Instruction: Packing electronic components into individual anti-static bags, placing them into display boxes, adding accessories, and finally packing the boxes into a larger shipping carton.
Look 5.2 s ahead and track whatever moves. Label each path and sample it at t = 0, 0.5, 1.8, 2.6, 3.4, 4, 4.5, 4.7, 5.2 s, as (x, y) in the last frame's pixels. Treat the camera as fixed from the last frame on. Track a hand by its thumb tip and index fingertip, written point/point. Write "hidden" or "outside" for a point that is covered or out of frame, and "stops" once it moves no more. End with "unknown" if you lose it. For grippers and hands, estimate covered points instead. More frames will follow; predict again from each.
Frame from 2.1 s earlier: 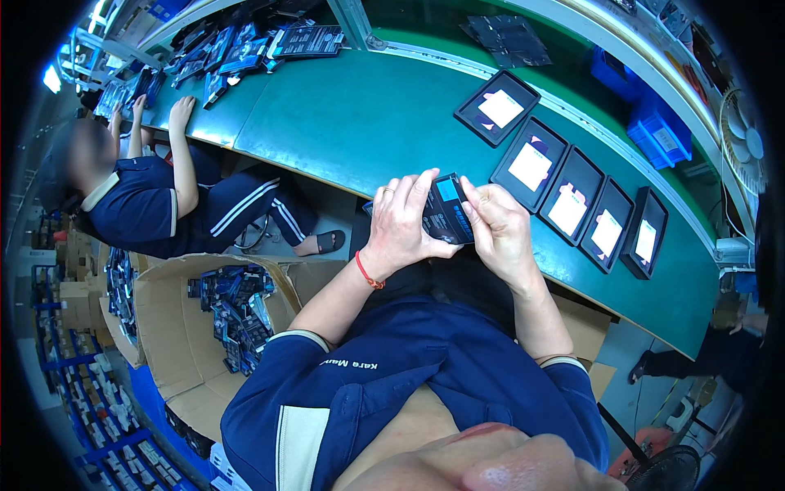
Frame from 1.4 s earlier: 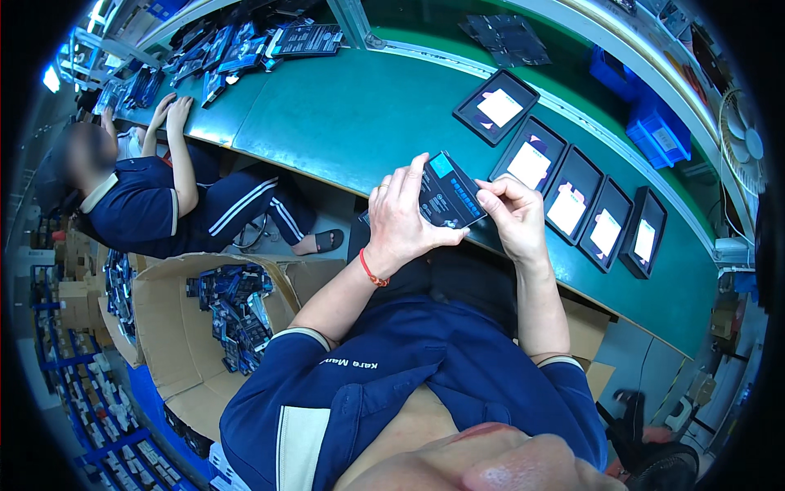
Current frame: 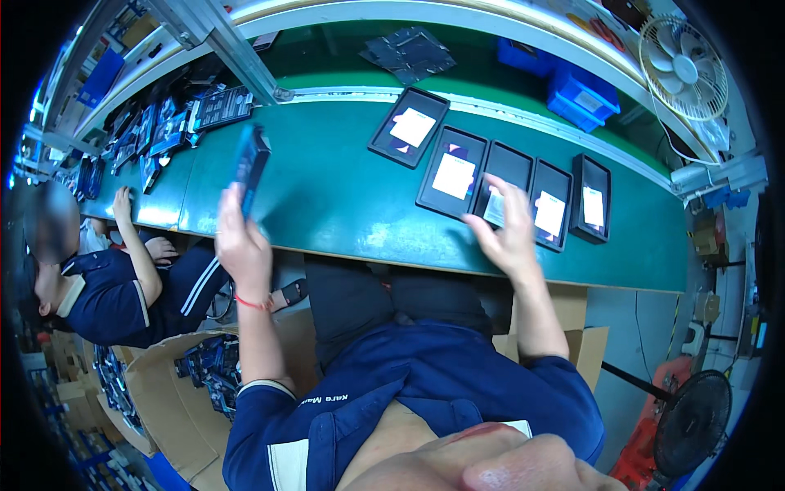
black and blue retail box: (250, 169) (211, 194) hidden hidden hidden hidden hidden hidden hidden
black plastic tray with card: (408, 126) (357, 125) (330, 140) (331, 159) hidden hidden hidden hidden hidden
black plastic tray with card: (453, 172) (453, 172) (361, 158) (334, 174) stops
black plastic tray with card: (505, 179) (458, 170) (418, 174) stops
black plastic tray with card: (549, 205) (508, 169) (487, 163) stops
silver anti-static bag with component: hidden hidden hidden (329, 118) (306, 127) (306, 127) hidden hidden hidden
silver anti-static bag with component: hidden hidden hidden hidden (267, 201) (347, 162) stops
silver anti-static bag with component: hidden hidden hidden hidden hidden (277, 199) (351, 179) (414, 155) (417, 168)
silver anti-static bag with component: (408, 54) (408, 54) (438, 53) (264, 183) (277, 186) (271, 207) (324, 190) (334, 187) (323, 190)
left hand: (247, 216)/(236, 190) (364, 192)/(352, 154) (368, 195)/(354, 166) (270, 190)/(270, 170) (302, 202)/(284, 183) (293, 220)/(282, 201) (348, 212)/(330, 192) (347, 210)/(338, 192) (336, 213)/(329, 195)
right hand: (464, 220)/(486, 178) (459, 222)/(460, 180) (443, 50)/(452, 31) (337, 119)/(345, 116) (325, 188)/(345, 185) (377, 180)/(383, 166) (368, 192)/(379, 193) (432, 158)/(441, 162) (441, 180)/(428, 164)

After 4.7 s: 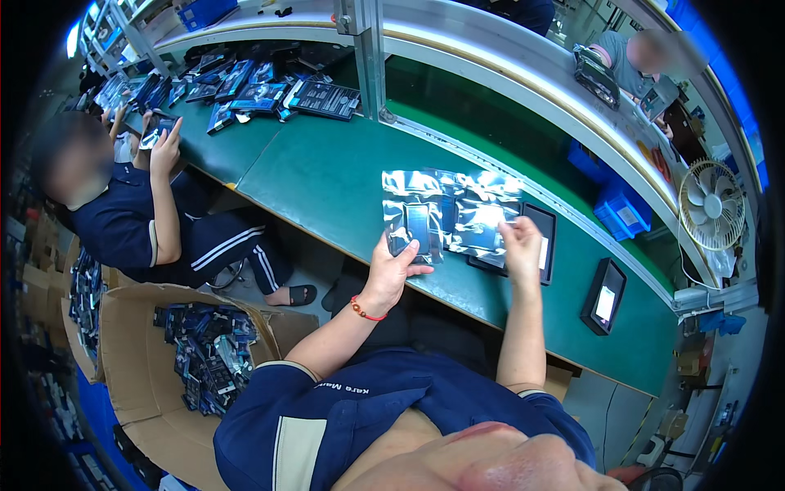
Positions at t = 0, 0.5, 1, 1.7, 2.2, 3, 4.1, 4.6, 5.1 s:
black plastic tray with card: (488, 259) (488, 259) (488, 259) (488, 259) (488, 237) (301, 169) (308, 169) stops
black plastic tray with card: (541, 242) (541, 242) (541, 242) (541, 242) (535, 250) (353, 172) stops
silver anti-static bag with component: (444, 205) (446, 207) (446, 207) (446, 207) (447, 204) (286, 134) hidden hidden hidden
silver anti-static bag with component: (485, 216) (480, 227) (483, 229) (484, 222) (488, 232) (302, 165) (318, 164) stops
silver anti-static bag with component: (413, 217) (402, 216) (403, 215) (456, 240) (536, 243) (353, 170) stops
black plastic tray with card: (604, 297) (604, 297) (604, 297) (604, 297) (604, 297) (604, 297) (551, 260) (583, 278) (583, 287)
black plastic tray with card: hidden hidden hidden hidden hidden hidden hidden (553, 233) (532, 234)
black plastic tray with card: hidden hidden hidden hidden hidden hidden (546, 263) (541, 243) (514, 247)
left hand: (417, 241)/(412, 222) (406, 240)/(403, 222) (407, 240)/(402, 219) (460, 261)/(463, 236) (475, 257)/(468, 224) (284, 171)/(285, 152) (546, 252)/(535, 257) (536, 229)/(535, 238) (509, 232)/(505, 236)
right hand: (495, 223)/(501, 229) (494, 244)/(488, 226) (483, 240)/(488, 223) (462, 272)/(465, 240) (512, 293)/(533, 250) (380, 225)/(394, 180) (547, 273)/(548, 289) (573, 289)/(580, 304) (517, 239)/(516, 255)

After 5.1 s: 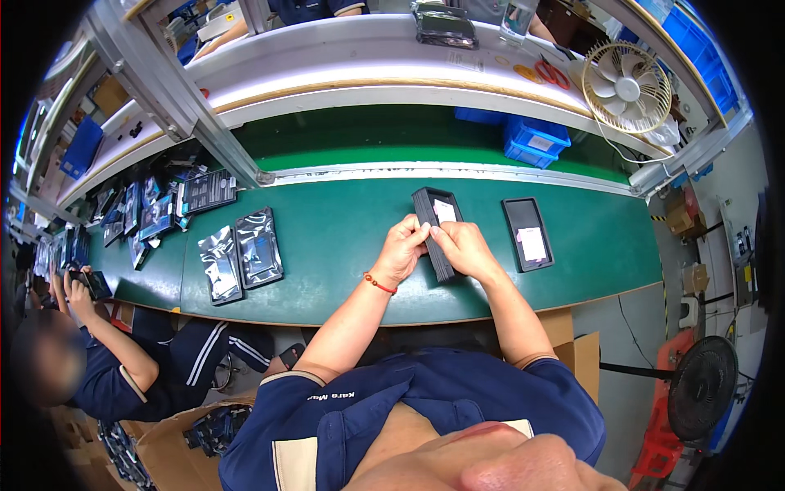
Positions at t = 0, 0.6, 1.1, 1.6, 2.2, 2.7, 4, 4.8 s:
black plastic tray with card: (443, 221) (448, 232) (454, 238) (491, 239) (505, 250) stops
black plastic tray with card: hidden hidden hidden (426, 233) (417, 230) (417, 235) (482, 244) (482, 244)
black plastic tray with card: hidden hidden hidden hidden hidden hidden (393, 229) (447, 245)
black plastic tray with card: (437, 237) (431, 245) (436, 250) (412, 238) (395, 235) (401, 244) (380, 246) (358, 253)
left hand: (425, 224)/(424, 230) (420, 231)/(417, 239) (426, 234)/(424, 241) (394, 220)/(389, 227) (378, 227)/(377, 234) (382, 229)/(379, 238) (367, 232)/(367, 240) (342, 237)/(345, 245)
right hand: (434, 230)/(443, 242) (427, 230)/(431, 240) (435, 232)/(437, 245) (462, 235)/(471, 241) (388, 234)/(393, 242) (387, 231)/(397, 241) (386, 228)/(396, 244) (343, 234)/(356, 246)

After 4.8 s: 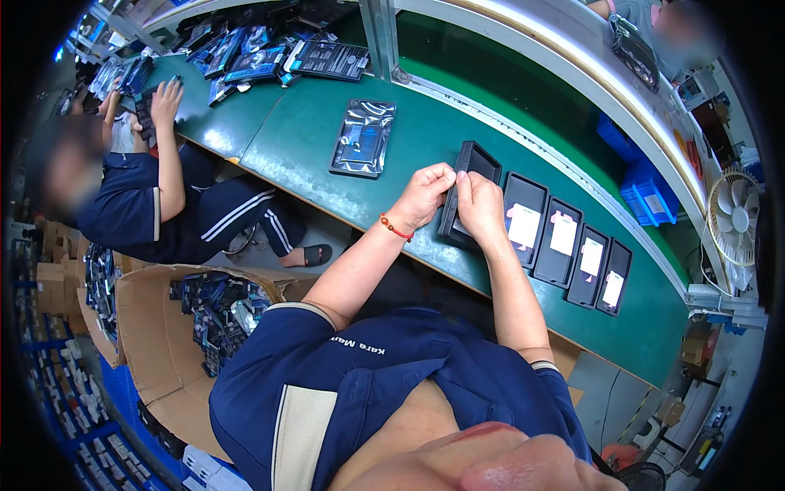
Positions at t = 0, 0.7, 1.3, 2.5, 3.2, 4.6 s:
black plastic tray with card: (477, 184) (495, 209) (509, 218) stops
black plastic tray with card: hidden (443, 169) (447, 176) (466, 193) stops
black plastic tray with card: hidden hidden hidden (406, 167) (380, 162) (417, 183)
black plastic tray with card: (464, 196) (439, 177) (437, 190) (402, 182) (370, 173) (339, 127)
left hand: (455, 173)/(454, 182) (415, 154)/(419, 163) (420, 167)/(422, 175) (384, 164)/(392, 172) (347, 157)/(355, 163) (307, 117)/(304, 128)
right hand: (461, 171)/(465, 189) (474, 190)/(483, 201) (429, 165)/(431, 179) (387, 159)/(399, 174) (349, 161)/(358, 171) (499, 439)/(487, 438)

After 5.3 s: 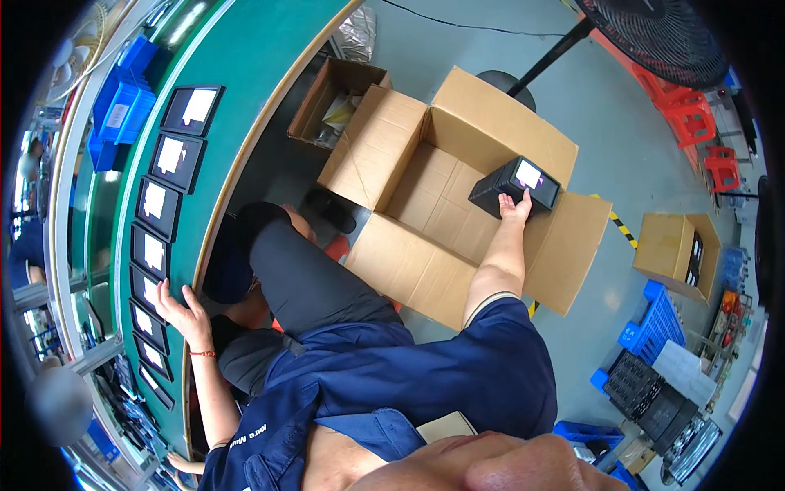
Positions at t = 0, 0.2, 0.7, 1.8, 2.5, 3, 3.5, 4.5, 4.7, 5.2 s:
short stack of black trays: (530, 184) (524, 181) (530, 154) (201, 47) stops
tall stack of black trays: (493, 196) (493, 196) (493, 196) (501, 189) (503, 198) (489, 190) (487, 196) outside outside outside
left hand: (181, 289)/(161, 282) (184, 292)/(164, 285) (225, 249)/(209, 235) (263, 126)/(268, 85) (260, 132)/(264, 86) (268, 142)/(263, 86) (286, 146)/(273, 85) (301, 142)/(289, 90) unknown
right hand: (525, 185)/(512, 199) (526, 182)/(518, 180) (534, 165)/(528, 155) (510, 167)/(515, 169) (529, 194)/(527, 210) (504, 197)/(516, 194) (497, 210)/(508, 203) outside outside (378, 13)/(397, 1)

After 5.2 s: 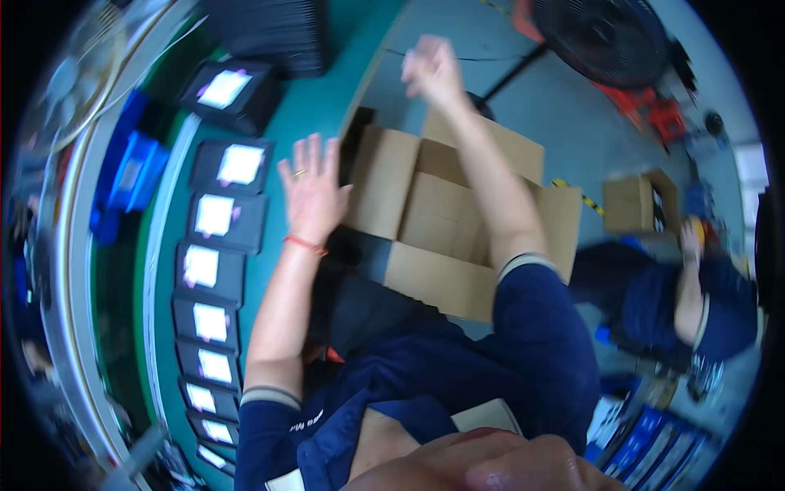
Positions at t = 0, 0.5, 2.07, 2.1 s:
large open cardboard carton: (456, 215) (454, 216) (535, 306) (536, 301)
left hand: (342, 187)/(331, 139) (318, 185)/(317, 137) stops
right hand: (406, 66)/(415, 52) (447, 284)/(449, 263) (509, 278)/(511, 273) (507, 274)/(509, 270)

